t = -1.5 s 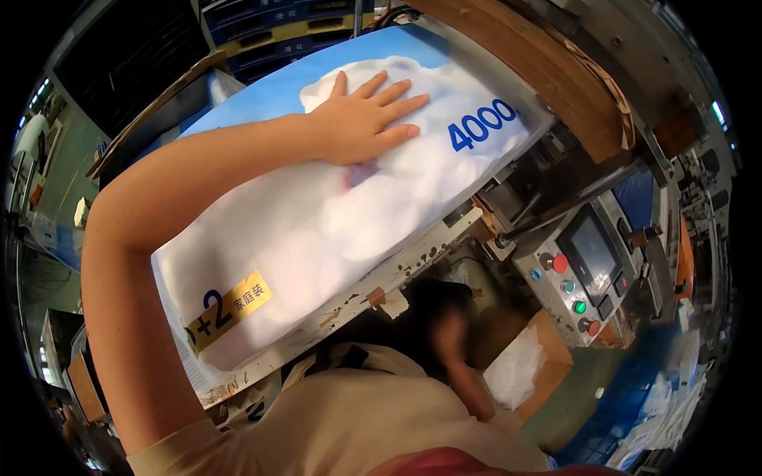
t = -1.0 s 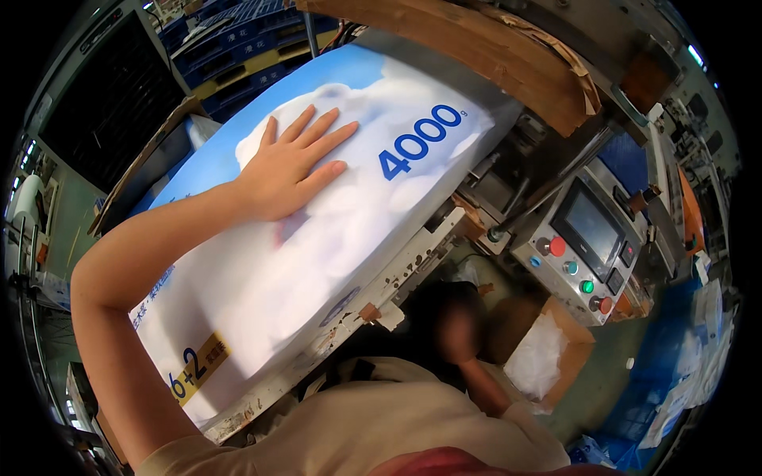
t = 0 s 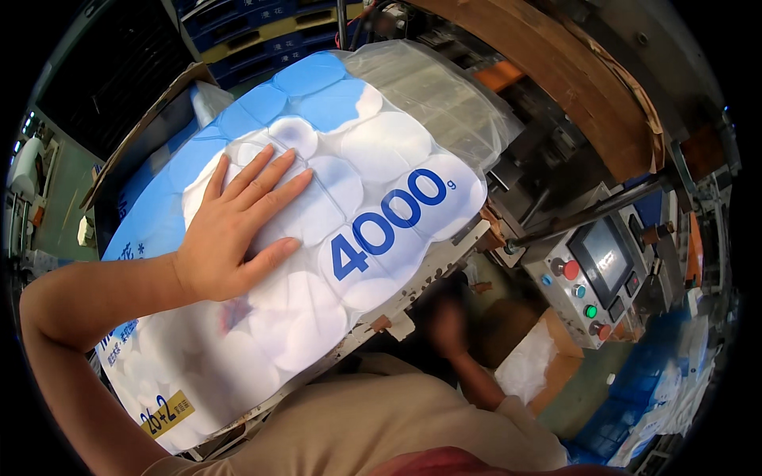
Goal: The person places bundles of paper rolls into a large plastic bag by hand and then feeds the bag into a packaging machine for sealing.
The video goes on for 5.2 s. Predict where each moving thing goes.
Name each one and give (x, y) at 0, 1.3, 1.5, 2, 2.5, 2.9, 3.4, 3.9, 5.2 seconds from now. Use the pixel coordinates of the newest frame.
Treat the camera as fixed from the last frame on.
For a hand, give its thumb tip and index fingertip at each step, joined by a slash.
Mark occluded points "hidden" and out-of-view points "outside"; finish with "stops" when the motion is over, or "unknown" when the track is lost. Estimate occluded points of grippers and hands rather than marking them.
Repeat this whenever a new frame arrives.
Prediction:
printed plastic bag for paper rolls: (280, 250) (305, 239) (301, 244) (303, 229) (294, 219) (293, 219) hidden hidden hidden
left hand: (287, 247)/(303, 176) (365, 180)/(375, 128) (365, 177)/(373, 124) (370, 126)/(349, 77) (363, 109)/(329, 64) (351, 109)/(317, 71) unknown
right hand: (432, 309)/(433, 303) (436, 309)/(437, 297) (438, 311)/(439, 297) (440, 317)/(445, 304) (433, 316)/(440, 302) (435, 318)/(442, 305) (437, 318)/(443, 305) (438, 318)/(444, 305) (536, 120)/(530, 119)

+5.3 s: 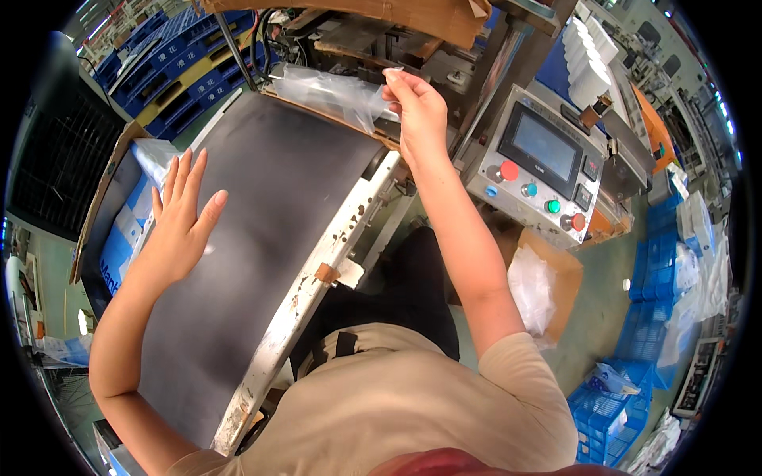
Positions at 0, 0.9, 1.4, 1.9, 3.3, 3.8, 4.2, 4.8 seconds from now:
clear plastic offcut strip: (333, 95) (333, 95) (335, 93) (457, 164) hidden hidden hidden hidden
printed plastic bag for paper rolls: (125, 232) (125, 232) (125, 232) (125, 232) (272, 216) (283, 279) (254, 305) (234, 299)
left hand: (222, 196)/(203, 155) (278, 219)/(251, 189) (274, 229)/(246, 199) (233, 195)/(229, 179) (395, 326)/(392, 306) (236, 283)/(210, 254) (189, 331)/(163, 316) (330, 168)/(323, 132)
right hand: (391, 74)/(388, 76) (367, 100)/(379, 62) (384, 104)/(393, 84) (496, 236)/(492, 227) (439, 275)/(427, 269) (487, 235)/(488, 233) (395, 157)/(403, 158) (377, 144)/(366, 131)

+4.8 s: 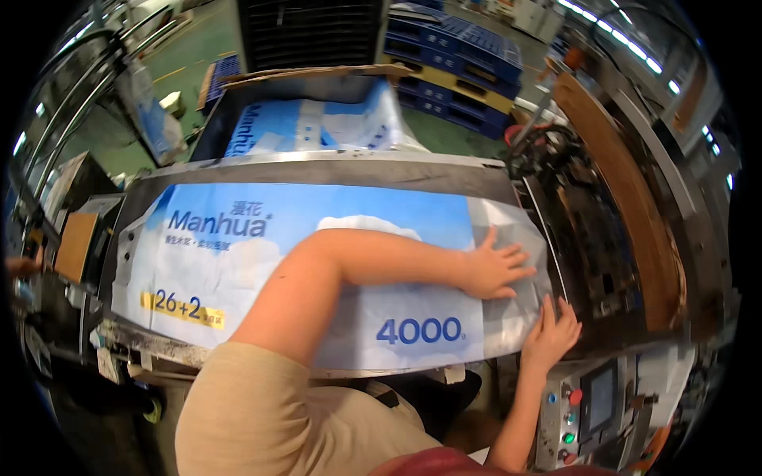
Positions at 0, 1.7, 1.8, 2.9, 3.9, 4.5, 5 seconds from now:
printed plastic bag for paper rolls: (333, 274) (322, 217) (324, 216) (329, 223) (327, 211) (340, 214) (347, 212)
left hand: (511, 295)/(530, 269) (507, 257)/(509, 257) (507, 257)/(508, 257) stops
right hand: (546, 313)/(550, 299) (525, 293)/(525, 306) stops

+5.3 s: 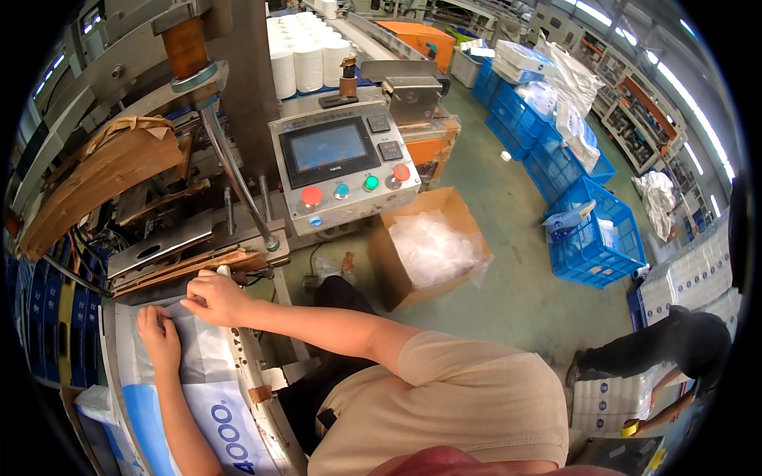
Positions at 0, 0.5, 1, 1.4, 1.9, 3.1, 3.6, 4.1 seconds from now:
printed plastic bag for paper rolls: (193, 428) (197, 436) (198, 443) (211, 465) (218, 472) (201, 438) (178, 404) (185, 359)
left hand: (164, 322)/(163, 318) (163, 321)/(163, 318) (164, 321)/(164, 318) (172, 314)/(171, 311) (174, 315)/(171, 311) (112, 338)/(105, 337) (59, 270)/(65, 284) (80, 225)/(78, 222)
right hand: (186, 304)/(201, 301) (186, 303)/(200, 302) (186, 304)/(200, 303) (193, 297)/(204, 296) (193, 296)/(204, 294) (203, 316)/(216, 309) (192, 236)/(212, 252) (197, 155)/(195, 168)

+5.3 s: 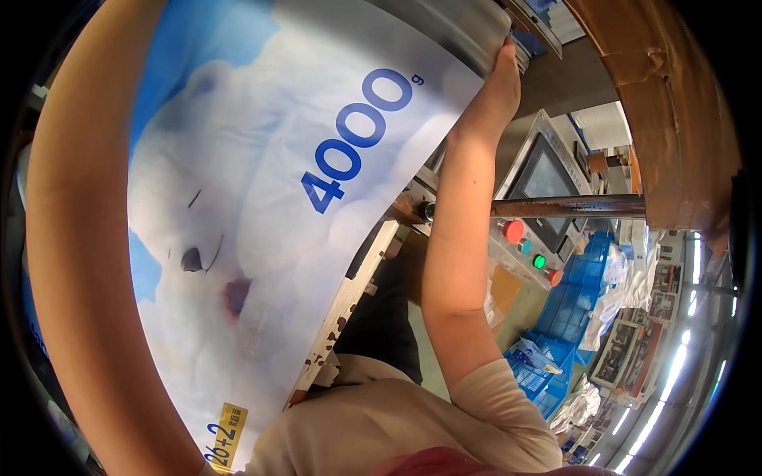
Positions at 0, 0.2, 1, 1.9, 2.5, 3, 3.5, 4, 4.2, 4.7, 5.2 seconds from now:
printed plastic bag for paper rolls: (268, 202) (270, 210) (230, 185) (208, 189) (223, 190) (227, 192) (216, 226) (206, 251) stops
left hand: outside outside outside (247, 126)/(243, 62) (254, 115)/(257, 58) (255, 112)/(259, 56) (271, 126)/(264, 62) (313, 121)/(303, 54) unknown
right hand: (517, 50)/(491, 30) (513, 51)/(490, 32) (451, 44)/(460, 27) (436, 182)/(438, 143) (362, 290)/(389, 271) (370, 273)/(402, 261) (376, 275)/(389, 262) (376, 271)/(396, 249) (376, 269)/(397, 245) (392, 245)/(406, 236) (383, 258)/(397, 245)

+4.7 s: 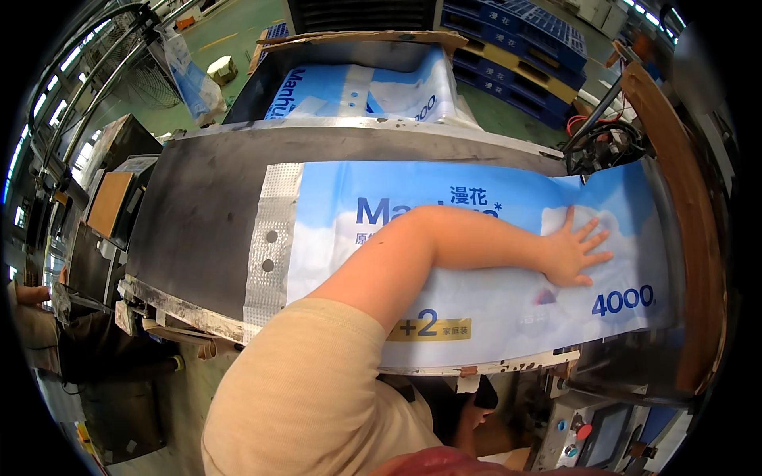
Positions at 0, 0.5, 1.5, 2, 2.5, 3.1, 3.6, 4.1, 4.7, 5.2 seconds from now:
printed plastic bag for paper rolls: (471, 265) (471, 265) (495, 273) (497, 271) (509, 273) (527, 273) (521, 261) (499, 269) (484, 261) (490, 259)
right hand: (476, 398)/(487, 404) (471, 396)/(484, 400) (468, 395)/(485, 398) (474, 395)/(491, 399) (472, 391)/(493, 396) (472, 389)/(497, 394) (475, 389)/(501, 396) (479, 387)/(494, 386) (474, 380)/(493, 375) (491, 379)/(498, 378)

